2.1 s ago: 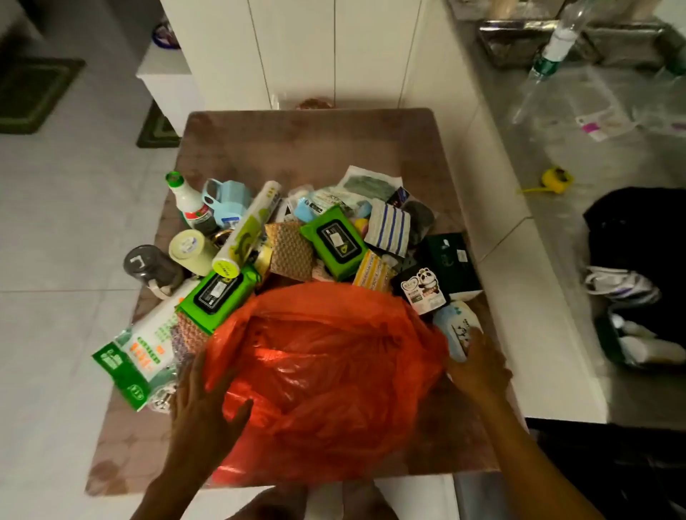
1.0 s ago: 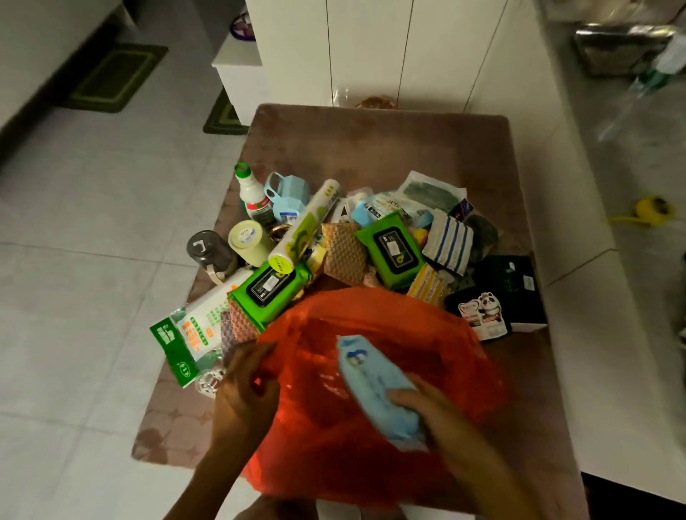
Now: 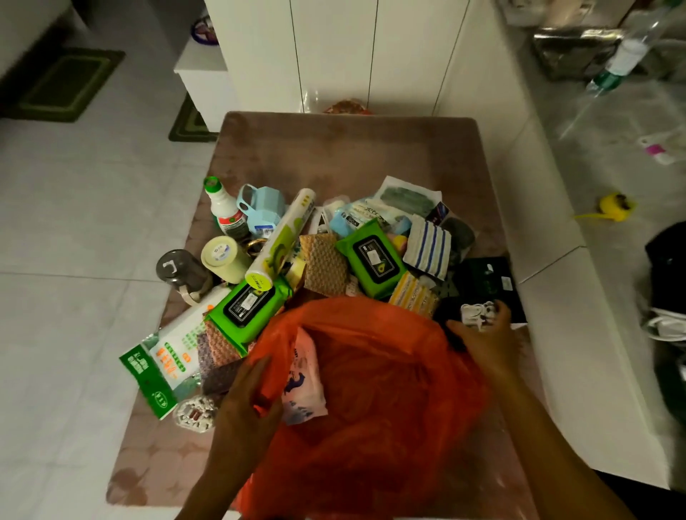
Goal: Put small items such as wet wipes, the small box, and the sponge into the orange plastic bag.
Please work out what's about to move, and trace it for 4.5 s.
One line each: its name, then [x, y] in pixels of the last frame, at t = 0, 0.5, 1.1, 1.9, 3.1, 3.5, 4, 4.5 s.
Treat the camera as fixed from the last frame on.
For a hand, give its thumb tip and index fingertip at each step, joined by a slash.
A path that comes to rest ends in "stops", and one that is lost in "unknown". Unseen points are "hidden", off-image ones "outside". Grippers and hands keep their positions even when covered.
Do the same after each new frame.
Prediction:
orange plastic bag: [359, 407] [356, 407] [342, 407] stops
black pack with panda picture: [468, 318] [349, 369] [331, 344] [322, 336] stops
small grey-green box: [196, 413] [196, 413] [205, 414] [212, 408] [333, 381] stops
copper-pink sponge: [220, 343] [220, 343] [220, 343] [220, 343] [213, 335] [158, 361] [383, 382] [374, 383]
left hand: [279, 401]/[267, 353] [270, 397]/[261, 352] [209, 437]/[200, 388] [198, 422]/[200, 388] [219, 340]/[219, 349] [168, 398]/[166, 398] [372, 403]/[376, 378] [369, 422]/[369, 401]
right hand: [455, 317]/[499, 297] [337, 377]/[358, 338] [327, 367]/[344, 338] [265, 441]/[278, 384] [341, 398]/[348, 362] [357, 393]/[358, 372] [380, 383]/[385, 361] [421, 313]/[417, 302]

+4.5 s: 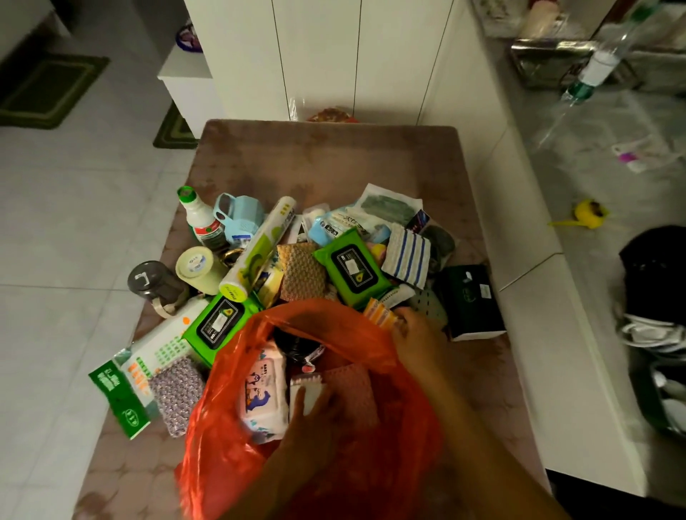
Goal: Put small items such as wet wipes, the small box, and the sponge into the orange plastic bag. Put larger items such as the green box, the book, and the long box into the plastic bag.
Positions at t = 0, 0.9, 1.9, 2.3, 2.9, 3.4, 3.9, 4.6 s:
orange plastic bag: [311, 418] [311, 418] [311, 418] [311, 418] [313, 432] [317, 438] [342, 435] [342, 435]
yellow striped sponge: [383, 315] [356, 382] [361, 405] stops
silvery purple sponge: [178, 396] [172, 392] [345, 398] [345, 375] stops
green wet wipes pack: [220, 324] [220, 324] [220, 324] [225, 317] [113, 408] [340, 428] [430, 410] [417, 424]
left hand: [346, 436]/[348, 414] [178, 402]/[158, 393] [225, 416]/[228, 402] [230, 340]/[204, 307] [136, 462]/[109, 382] [333, 471]/[325, 394] [431, 444]/[420, 400] [281, 385]/[288, 374]
right hand: [398, 323]/[395, 311] [352, 408]/[358, 439] [345, 388]/[348, 377] [346, 424]/[339, 433] [377, 498]/[360, 439] [419, 478]/[430, 470] [423, 446]/[441, 388] [452, 318]/[486, 296]

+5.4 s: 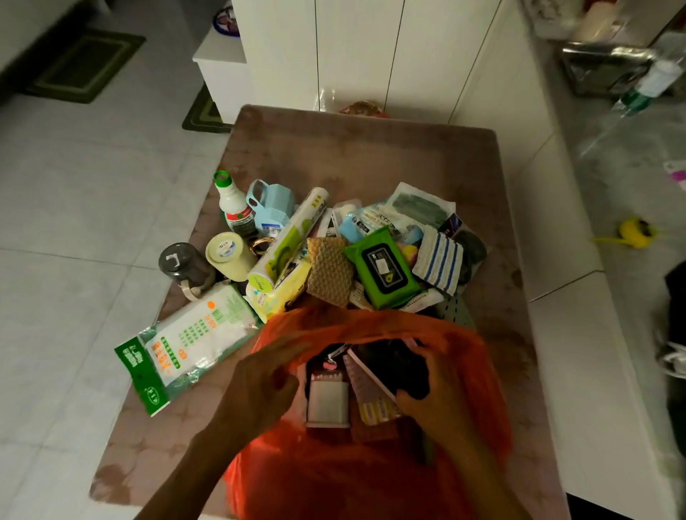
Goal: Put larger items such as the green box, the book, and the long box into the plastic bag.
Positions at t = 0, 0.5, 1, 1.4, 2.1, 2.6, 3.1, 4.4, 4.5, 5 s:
orange plastic bag: [364, 429] [355, 414] [345, 427] [353, 433] [340, 415] [345, 439] [354, 432] [361, 436] [357, 436] [347, 449]
dark green box: [394, 368] [389, 354] stops
green wet wipes pack: [383, 268] [374, 257] [386, 301] [315, 379] [307, 390] stops
gold sponge: [329, 271] [329, 271] [329, 271] [329, 271] [331, 258] [373, 397] hidden hidden hidden hidden
long pale green box: hidden hidden hidden hidden hidden hidden hidden [428, 370] [413, 410] [341, 419]
left hand: [288, 380]/[320, 339] [279, 391]/[306, 360] [269, 373]/[277, 328] [281, 373]/[295, 336] [271, 373]/[284, 342] [272, 428]/[256, 361] [285, 403]/[281, 376] [261, 362]/[268, 313] [256, 365]/[269, 314] [263, 398]/[288, 363]
right hand: [397, 395]/[409, 352] [362, 287]/[390, 248] [378, 323]/[399, 267] [313, 417]/[317, 369] [320, 289]/[334, 247] [406, 395]/[396, 376] [405, 360]/[398, 357] [531, 420]/[515, 382] [505, 443]/[487, 404] [396, 398]/[398, 380]

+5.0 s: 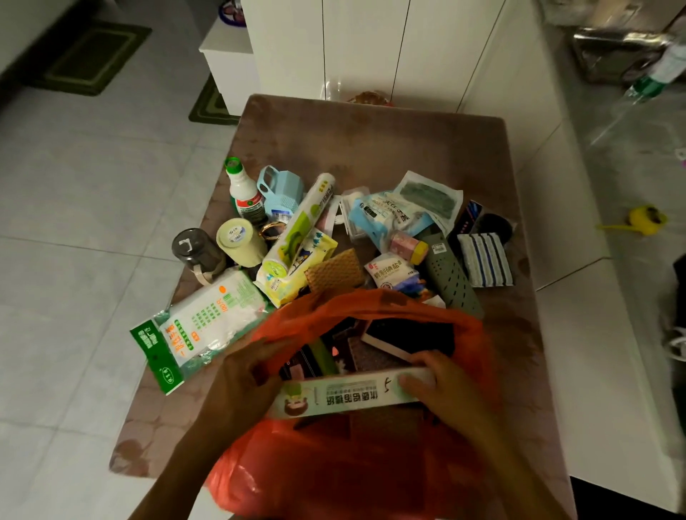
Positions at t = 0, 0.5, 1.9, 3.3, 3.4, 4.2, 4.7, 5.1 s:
orange plastic bag: [359, 418] [366, 393] [367, 395] [355, 367] [355, 375] [368, 367] [377, 366] [368, 369]
long pale green box: [352, 392] [345, 369] [373, 401] stops
grey-green perforated slipper: [450, 276] [450, 276] [440, 345] [355, 349] stops
small pink jar with yellow lid: [408, 248] [408, 248] [408, 248] [365, 256] [374, 253] [366, 326] stops
white and blue printed pouch: [399, 277] [399, 277] [399, 277] [399, 277] [399, 277] [400, 264] [428, 259] [388, 342]
left hand: [276, 374]/[301, 340] [293, 358]/[304, 347] [300, 332]/[308, 301] [286, 338]/[304, 297] [280, 334]/[291, 294] [294, 317]/[302, 292] [298, 311]/[297, 272] [296, 317]/[309, 276]
right hand: [404, 378]/[406, 361] [360, 390]/[362, 371] [496, 415]/[487, 351] [358, 267]/[373, 255] [363, 264]/[373, 244] [424, 273]/[428, 257] [430, 272]/[430, 263] [400, 336]/[393, 312]

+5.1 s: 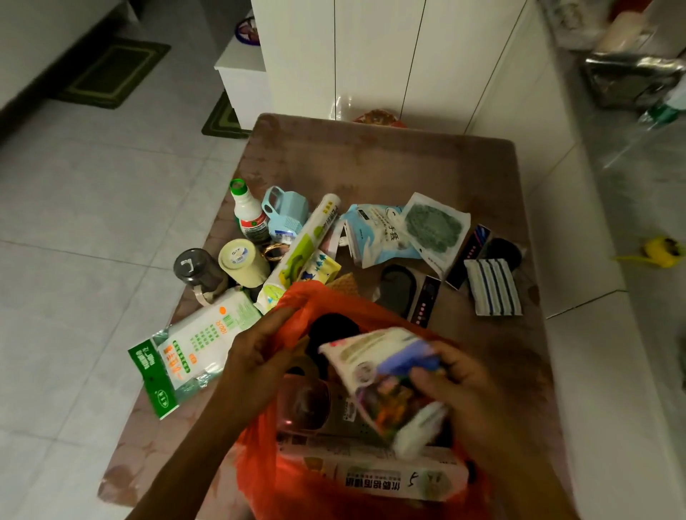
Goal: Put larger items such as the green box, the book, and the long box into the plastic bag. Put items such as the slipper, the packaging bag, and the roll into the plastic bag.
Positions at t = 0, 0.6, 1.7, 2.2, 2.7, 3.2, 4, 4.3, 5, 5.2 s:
orange plastic bag: [364, 413] [364, 412] [372, 411] [369, 431] [370, 442] [388, 425] [379, 392] [382, 390] [403, 414] [395, 424]
white and blue printed pouch: [388, 381] [365, 363] [348, 347] stops
blue and white striped sponge: [493, 287] [493, 287] [456, 290] [430, 364] [448, 388] stops
packaged black eye mask: [405, 294] [405, 294] [405, 294] [405, 294] [405, 294] [405, 294] [404, 284] [401, 283] [393, 393] [373, 398]
left hand: [292, 352]/[306, 310] [312, 366]/[341, 351] [327, 355]/[346, 326] [308, 369]/[315, 321] [285, 387]/[315, 365] [292, 403]/[321, 416] [304, 366]/[327, 328] [294, 363]/[317, 323] [280, 372]/[270, 319] [277, 386]/[274, 337]
right hand: [399, 381]/[392, 353] [406, 343]/[402, 359] [445, 303]/[470, 288] [436, 378]/[450, 367] [498, 436]/[488, 449] [569, 354]/[555, 367] [413, 287]/[446, 282] [419, 274]/[421, 281] [443, 379]/[430, 374] [426, 400]/[463, 379]

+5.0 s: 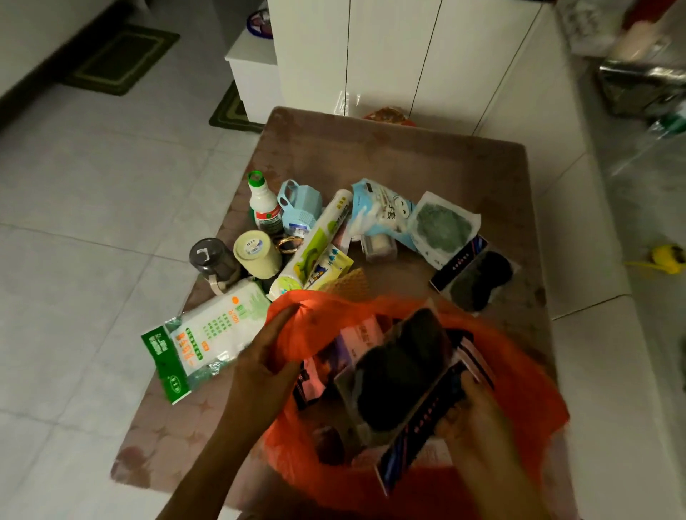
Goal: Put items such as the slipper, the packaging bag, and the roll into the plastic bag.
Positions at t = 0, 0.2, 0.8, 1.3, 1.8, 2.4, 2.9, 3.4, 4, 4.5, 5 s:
orange plastic bag: [413, 407] [405, 417] [406, 407] [406, 407] [406, 407] [406, 407] [406, 407] [402, 402] [395, 404] [395, 404] [401, 403]
packaged black eye mask: [407, 386] [387, 390] [383, 375] [383, 382] [383, 382] [383, 382] hidden hidden hidden hidden hidden
green and white disposable gloves packet: [207, 338] [207, 338] [214, 329] [212, 331] [217, 341] [321, 349] [380, 407] [401, 387] [394, 382] [378, 396] [378, 396]
white and green plastic wrap roll: [312, 244] [312, 244] [312, 244] [312, 244] [312, 244] [312, 244] [312, 244] [312, 244] [322, 231] [365, 289] [430, 374]
left hand: [300, 361]/[293, 309] [296, 375]/[296, 327] [202, 362]/[186, 361] [200, 368]/[146, 363] [206, 361]/[203, 359] [313, 382]/[317, 339] [298, 365]/[268, 329] [306, 346]/[301, 325] [318, 262]/[308, 269] unknown
right hand: [457, 374]/[443, 369] [440, 394]/[476, 375] [361, 390]/[364, 376] [373, 401]/[376, 381] [376, 412]/[378, 390] [352, 372]/[372, 313] [398, 434]/[387, 399] [361, 403]/[355, 367] [402, 415]/[400, 401] unknown

